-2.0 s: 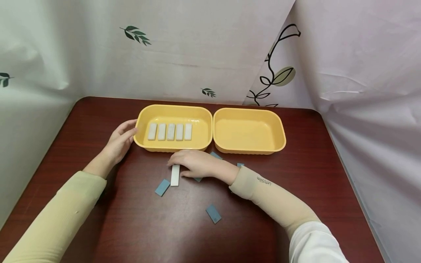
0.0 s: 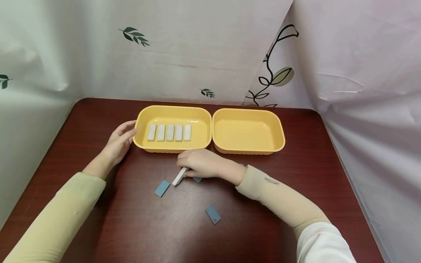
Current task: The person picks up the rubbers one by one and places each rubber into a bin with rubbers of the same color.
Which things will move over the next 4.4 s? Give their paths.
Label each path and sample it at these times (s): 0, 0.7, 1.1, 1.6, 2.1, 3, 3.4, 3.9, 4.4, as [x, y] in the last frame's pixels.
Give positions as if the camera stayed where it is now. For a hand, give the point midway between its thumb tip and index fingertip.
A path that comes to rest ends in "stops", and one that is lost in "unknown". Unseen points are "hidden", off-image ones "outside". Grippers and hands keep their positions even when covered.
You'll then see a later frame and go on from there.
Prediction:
white eraser: [180, 175] [182, 162] [188, 136] [195, 125] [201, 125] [198, 127] [197, 130] stops
right hand: [177, 177] [178, 163] [183, 134] [191, 120] [195, 119] [193, 122] [191, 124] stops

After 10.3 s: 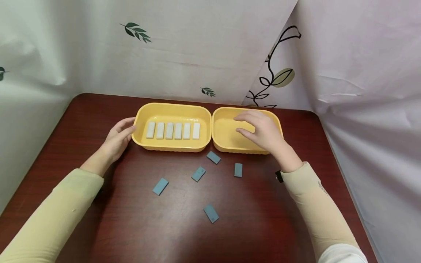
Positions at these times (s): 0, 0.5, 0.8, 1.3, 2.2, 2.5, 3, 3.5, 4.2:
right hand: [233, 124] [265, 122] [279, 123] [283, 127] [280, 131] [278, 133] [277, 134] stops

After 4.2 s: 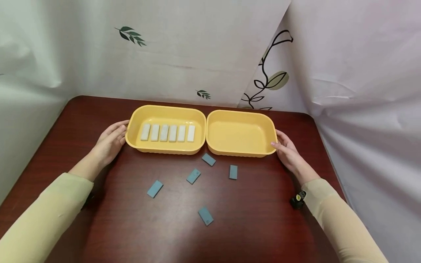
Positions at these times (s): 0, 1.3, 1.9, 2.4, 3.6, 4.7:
blue-gray eraser: [155, 188] [155, 188] [155, 188] [156, 189] [153, 190] [176, 167]
left hand: [121, 124] [135, 165] [151, 179] [156, 187] [153, 191] [174, 165]

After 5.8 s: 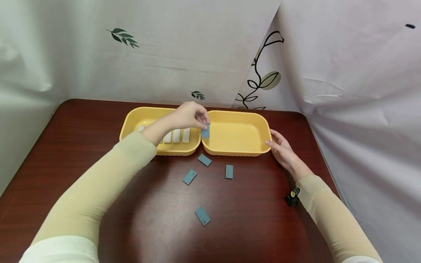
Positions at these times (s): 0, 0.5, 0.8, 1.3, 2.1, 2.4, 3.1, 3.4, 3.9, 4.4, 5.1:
blue-gray eraser: [206, 131] [212, 130] [214, 133] stops
left hand: [204, 126] [211, 126] [214, 129] [215, 133] [214, 132] [213, 130] [212, 128] [213, 128] [214, 130] [213, 132] [201, 152]

